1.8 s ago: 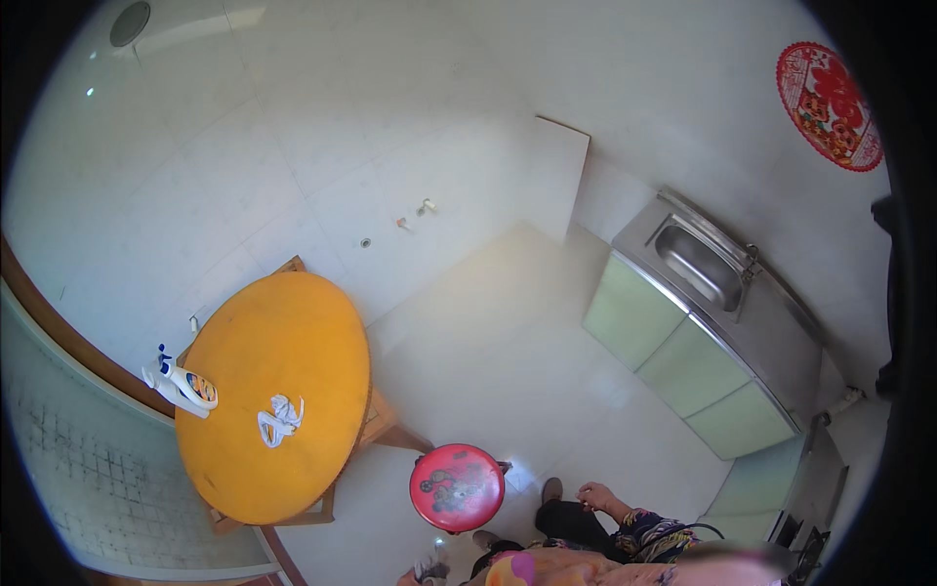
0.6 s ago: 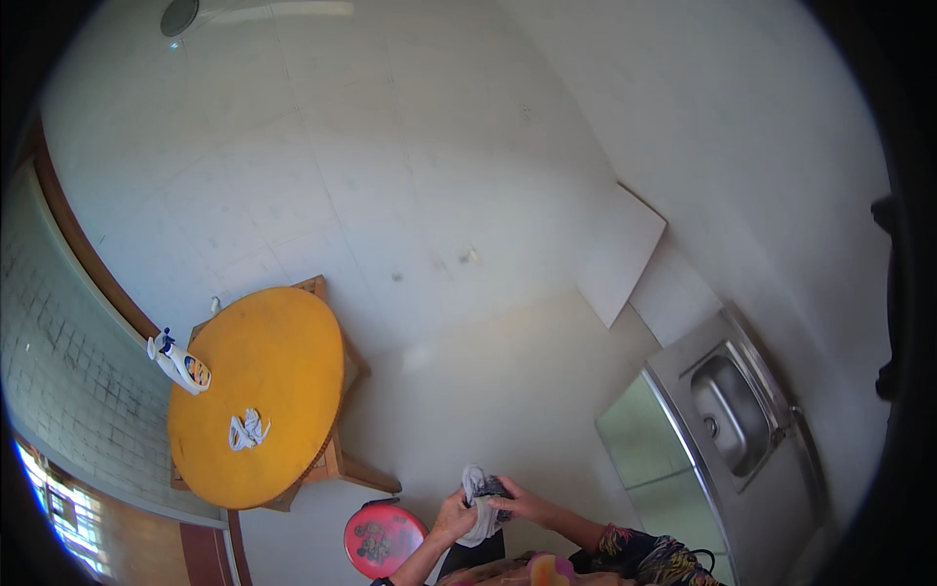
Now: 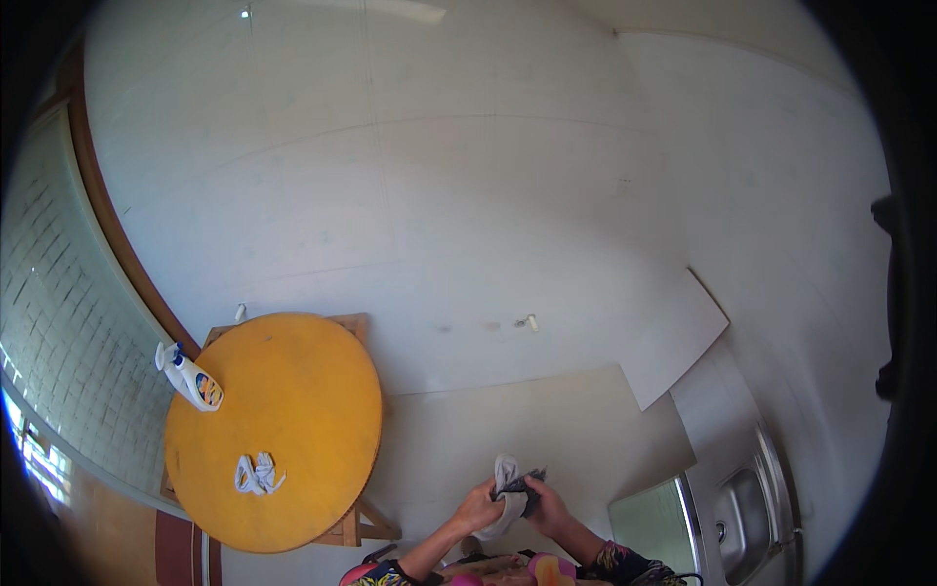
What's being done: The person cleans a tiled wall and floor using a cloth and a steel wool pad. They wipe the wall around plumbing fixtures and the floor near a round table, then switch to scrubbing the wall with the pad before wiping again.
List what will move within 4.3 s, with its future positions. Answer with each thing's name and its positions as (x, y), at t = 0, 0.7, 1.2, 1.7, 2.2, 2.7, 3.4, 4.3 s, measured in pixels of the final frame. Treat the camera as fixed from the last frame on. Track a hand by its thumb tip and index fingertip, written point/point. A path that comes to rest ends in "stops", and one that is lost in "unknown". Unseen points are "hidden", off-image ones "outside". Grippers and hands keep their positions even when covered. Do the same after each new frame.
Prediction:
beige cleaning cloth: (507, 495) (492, 439) (534, 412) (538, 412) (520, 382) (530, 395) (513, 374) (579, 354)
steel wool pad: (529, 491) (539, 415) (586, 385) (571, 402) (544, 369) (552, 386) (532, 367) (590, 346)
left hand: (514, 496)/(513, 483) (483, 445)/(487, 434) (516, 418)/(518, 411) (527, 400)/(527, 393) (512, 374)/(510, 375) (519, 388)/(509, 379) (496, 371)/(497, 366) (571, 356)/(571, 346)
right hand: (528, 478)/(513, 480) (535, 396)/(512, 398) (583, 367)/(570, 371) (567, 386)/(554, 392) (550, 356)/(529, 359) (548, 375)/(533, 383) (535, 358)/(516, 363) (592, 338)/(578, 342)

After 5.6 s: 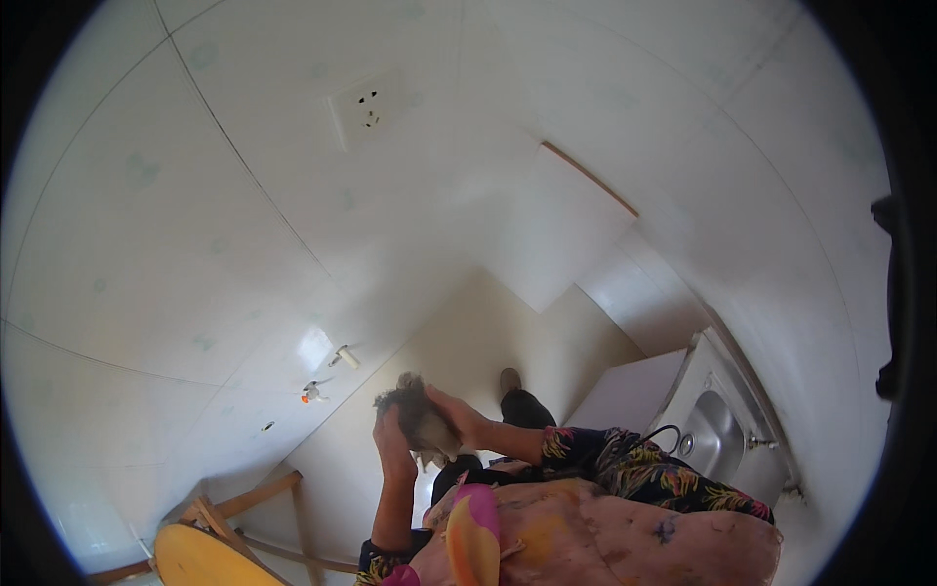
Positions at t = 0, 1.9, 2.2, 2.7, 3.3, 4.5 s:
beige cleaning cloth: (435, 432) (531, 227) (535, 177) (522, 236) (529, 224) (509, 266)
steel wool pad: (403, 404) (429, 392) (438, 395) (442, 365) (499, 342) (498, 352)
left hand: (392, 409)/(402, 400) (424, 392)/(433, 398) (430, 388)/(439, 396) (437, 356)/(444, 365) (493, 334)/(499, 339) (495, 340)/(496, 345)
right hand: (428, 388)/(406, 403) (531, 224)/(536, 221) (522, 192)/(535, 182) (517, 232)/(523, 230) (507, 231)/(521, 229) (513, 255)/(513, 260)

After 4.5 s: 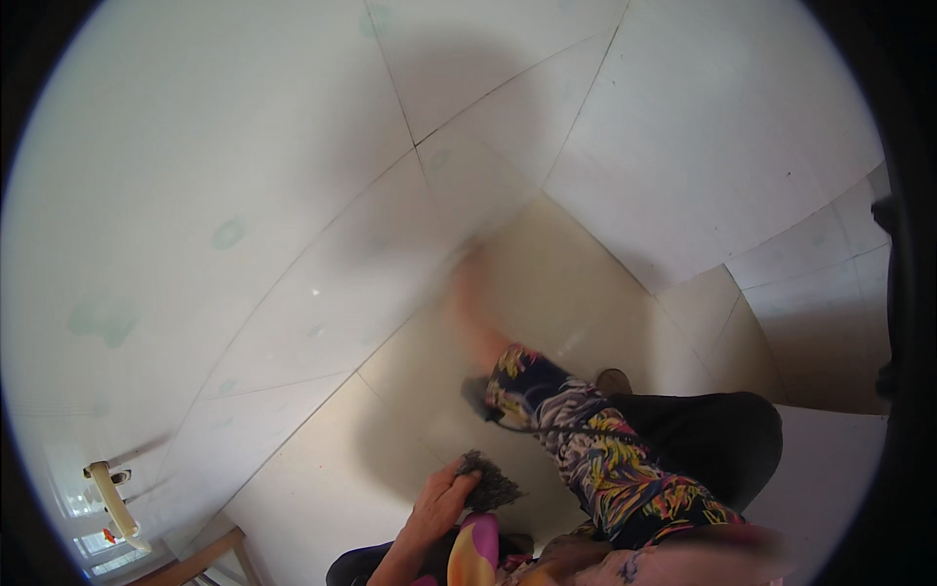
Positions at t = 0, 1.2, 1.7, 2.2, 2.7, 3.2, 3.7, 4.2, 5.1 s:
beige cleaning cloth: (468, 258) (525, 160) (563, 119) (419, 279) (520, 184) (404, 292) (495, 203) (412, 236) (385, 185)
steel wool pad: (488, 483) (457, 504) (459, 502) (477, 489) (470, 498) (493, 481) (496, 477) (515, 480) (519, 480)
left hand: (476, 467)/(481, 463) (443, 493)/(450, 489) (442, 493)/(450, 490) (462, 477)/(464, 479) (455, 487)/(458, 482) (478, 471)/(480, 464) (484, 470)/(479, 468) (506, 477)/(500, 472) (510, 493)/(504, 491)
right hand: (469, 239)/(473, 243) (501, 165)/(492, 163) (534, 127)/(538, 121) (418, 247)/(414, 251) (512, 171)/(495, 170) (413, 262)/(410, 263) (468, 204)/(471, 197) (419, 233)/(417, 224) (362, 236)/(385, 192)

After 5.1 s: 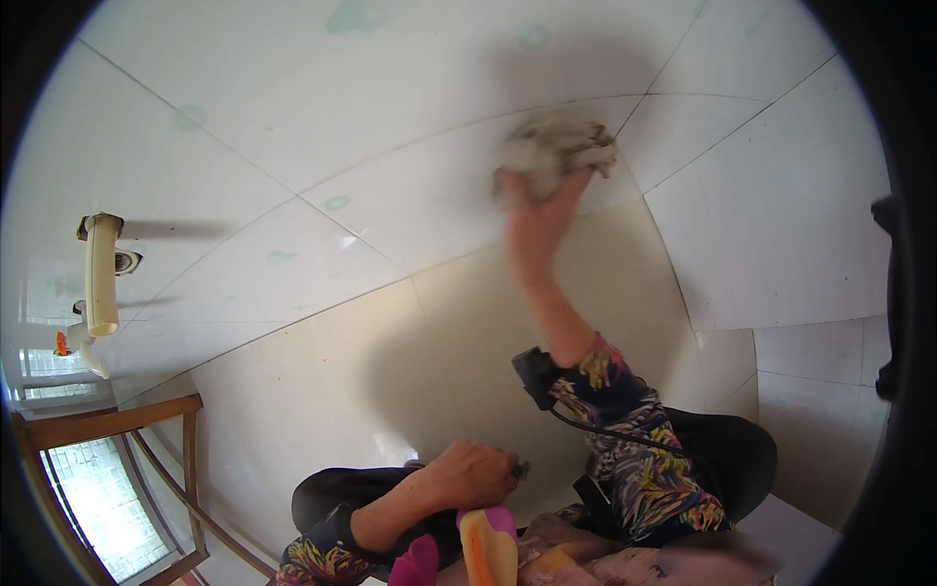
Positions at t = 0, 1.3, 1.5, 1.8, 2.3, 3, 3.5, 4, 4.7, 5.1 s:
beige cleaning cloth: (553, 151) (466, 231) (411, 130) (298, 249) (379, 48) (405, 168) (292, 92) outside (309, 82) (231, 271)
steel wool pad: (518, 469) (512, 471) (518, 471) (535, 502) (431, 505) hidden hidden hidden hidden hidden
left hand: (507, 477)/(497, 474) (498, 482)/(487, 477) (502, 480)/(490, 478) (521, 514)/(509, 514) (424, 513)/(420, 508) (417, 523)/(432, 530) (424, 512)/(438, 517) (436, 515)/(450, 518) (484, 565)/(498, 565) (483, 581)/(498, 585)
right hand: (511, 179)/(547, 156) (485, 236)/(466, 226) (445, 166)/(425, 129) (329, 262)/(309, 255) (413, 79)/(380, 39) (441, 177)/(403, 159) (337, 123)/(279, 117) outside (369, 94)/(308, 68) (253, 260)/(230, 262)

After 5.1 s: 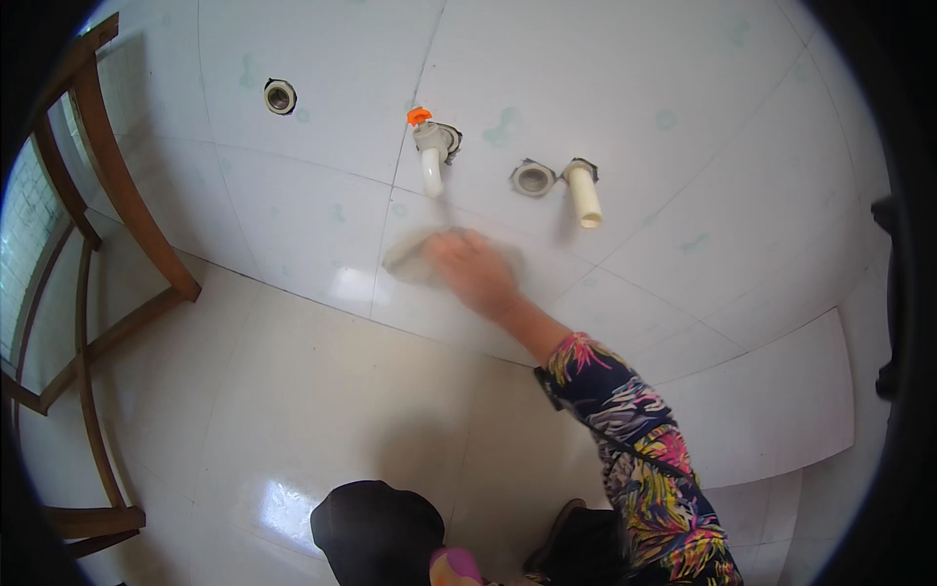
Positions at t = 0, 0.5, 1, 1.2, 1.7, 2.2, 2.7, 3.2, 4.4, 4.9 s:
beige cleaning cloth: (427, 256) (424, 278) (529, 365) (471, 330) (385, 334) (448, 352) (384, 338) (403, 296) (469, 201) (452, 263)
left hand: outside outside outside outside outside outside outside outside (339, 584)/outside (339, 581)/outside
right hand: (453, 269)/(438, 253) (454, 296)/(433, 273) (529, 371)/(509, 356) (494, 335)/(471, 319) (402, 345)/(395, 338) (467, 362)/(458, 351) (401, 353)/(391, 344) (449, 309)/(420, 292) (495, 251)/(467, 209) (493, 280)/(474, 263)

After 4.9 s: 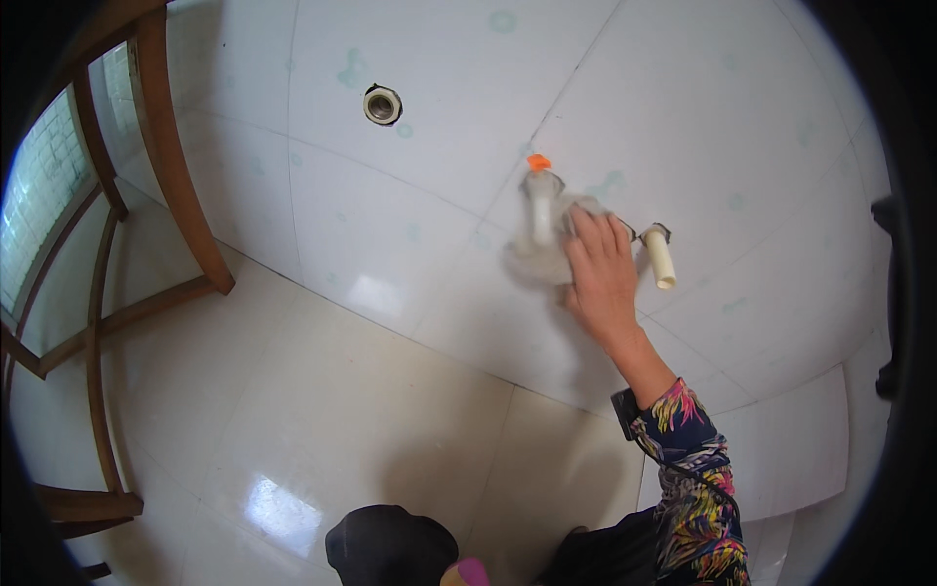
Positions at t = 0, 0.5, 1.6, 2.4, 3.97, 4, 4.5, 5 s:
beige cleaning cloth: (552, 243) (552, 306) (458, 307) (426, 336) (359, 281) (360, 279) outside (400, 218)
steel wool pad: hidden hidden hidden outside (244, 498) stops
left hand: outside outside outside outside (247, 493)/(232, 496) stops
right hand: (585, 263)/(574, 242) (571, 315)/(567, 300) (477, 313)/(460, 295) (447, 345)/(436, 335) (371, 290)/(366, 281) (374, 287)/(368, 277) outside (435, 215)/(410, 201)

